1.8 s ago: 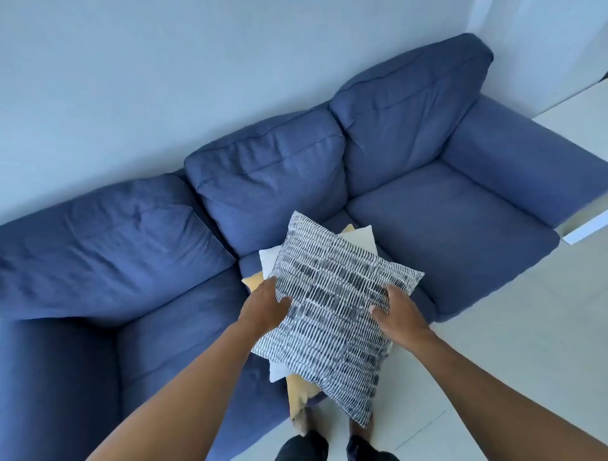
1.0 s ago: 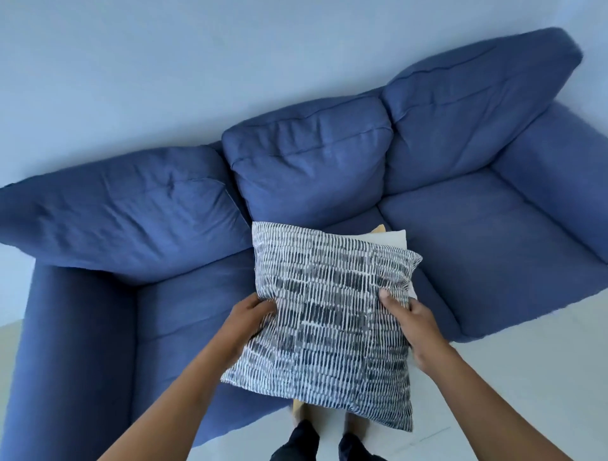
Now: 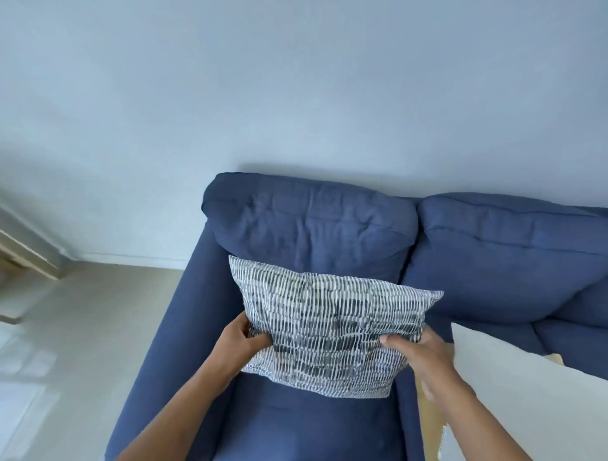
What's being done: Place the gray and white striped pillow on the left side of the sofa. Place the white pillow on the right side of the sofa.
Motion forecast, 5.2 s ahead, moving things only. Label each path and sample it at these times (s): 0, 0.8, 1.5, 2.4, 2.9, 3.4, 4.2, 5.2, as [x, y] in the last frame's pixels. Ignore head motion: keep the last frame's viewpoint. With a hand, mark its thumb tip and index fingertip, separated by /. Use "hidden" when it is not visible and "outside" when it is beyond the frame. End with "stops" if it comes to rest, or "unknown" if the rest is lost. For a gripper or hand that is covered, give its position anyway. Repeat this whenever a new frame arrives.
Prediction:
gray and white striped pillow: [328, 328] [304, 295] [301, 293] [294, 286] stops
white pillow: [532, 404] [532, 404] [532, 404] [532, 404] [532, 404] [532, 404] [510, 434] outside
left hand: [275, 339]/[275, 318] [265, 281]/[259, 274] [276, 291]/[268, 285] [365, 364]/[361, 339] [479, 450]/[461, 412] [496, 410]/[471, 393] [534, 424]/[521, 424] unknown
right hand: [382, 342]/[387, 328] [334, 287]/[341, 281] [337, 291]/[346, 292] [459, 408]/[467, 401] outside outside outside outside

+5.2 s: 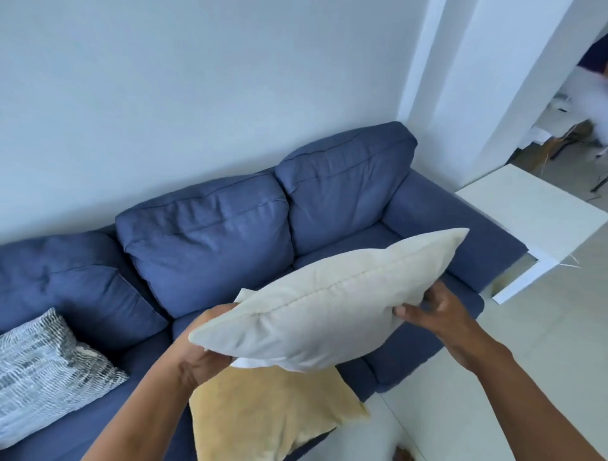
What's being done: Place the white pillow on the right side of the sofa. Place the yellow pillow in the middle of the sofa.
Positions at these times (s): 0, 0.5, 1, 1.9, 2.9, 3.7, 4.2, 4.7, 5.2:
white pillow: [328, 306] [425, 258] [435, 244] [385, 211] [358, 217] stops
right hand: [393, 310]/[402, 270] [556, 239]/[543, 230] [519, 213]/[517, 208] [422, 175]/[421, 173] [384, 192]/[386, 192] [398, 209]/[389, 204] [386, 278]/[366, 258] [336, 366]/[312, 334] [304, 349]/[292, 321]

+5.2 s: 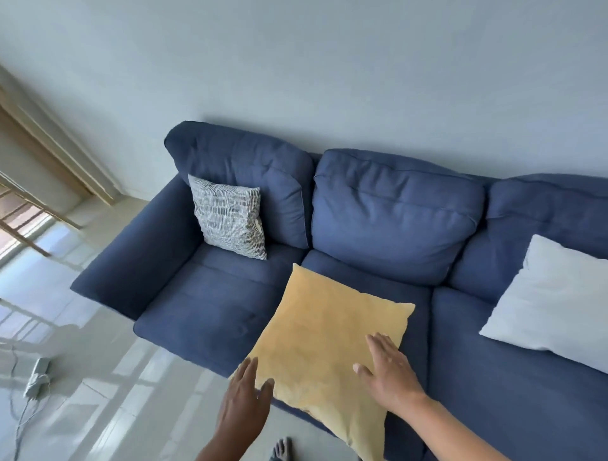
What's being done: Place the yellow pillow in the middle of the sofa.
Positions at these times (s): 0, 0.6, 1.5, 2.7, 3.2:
yellow pillow: [328, 347] [328, 347] [331, 339] [348, 289] [370, 257]
left hand: [269, 374]/[253, 352] [257, 336]/[253, 317] [274, 338]/[270, 339] [293, 241]/[291, 237] [331, 217]/[323, 220]
right hand: [358, 356]/[371, 327] [336, 363]/[361, 349] [363, 380]/[367, 396] [418, 259]/[415, 270] [430, 239]/[431, 254]

